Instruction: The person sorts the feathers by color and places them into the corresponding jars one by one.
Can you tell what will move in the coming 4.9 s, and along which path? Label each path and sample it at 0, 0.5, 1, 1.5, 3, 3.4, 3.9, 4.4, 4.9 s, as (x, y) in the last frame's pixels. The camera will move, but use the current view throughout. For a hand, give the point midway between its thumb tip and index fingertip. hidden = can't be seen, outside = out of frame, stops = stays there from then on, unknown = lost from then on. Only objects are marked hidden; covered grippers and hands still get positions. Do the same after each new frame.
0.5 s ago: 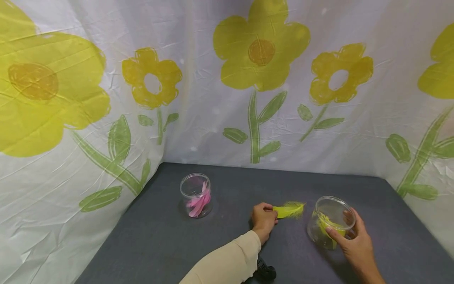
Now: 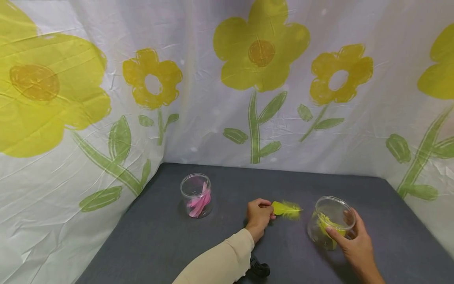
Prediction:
yellow feather: (286, 209) (278, 203) (300, 190) (327, 202) (336, 214) (335, 214) (335, 214) (334, 207) (333, 195)
left hand: (269, 206) (263, 196) (281, 184) (307, 191) (320, 204) (318, 203) (317, 197) (318, 201) (316, 192)

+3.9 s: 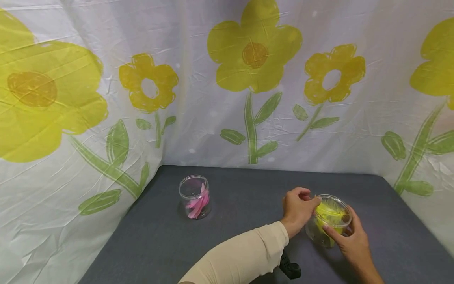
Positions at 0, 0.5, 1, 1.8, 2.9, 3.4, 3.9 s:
yellow feather: (330, 211) (329, 204) (328, 192) (331, 202) (319, 218) hidden hidden
clear jar with yellow feathers: (328, 221) (328, 221) (327, 222) (328, 221) (327, 221) (326, 218) (317, 208)
left hand: (312, 195) (314, 199) (311, 190) (312, 197) (311, 199) (287, 196) (254, 200)
right hand: (331, 213) (331, 213) (331, 212) (331, 212) (331, 212) (328, 210) (320, 199)

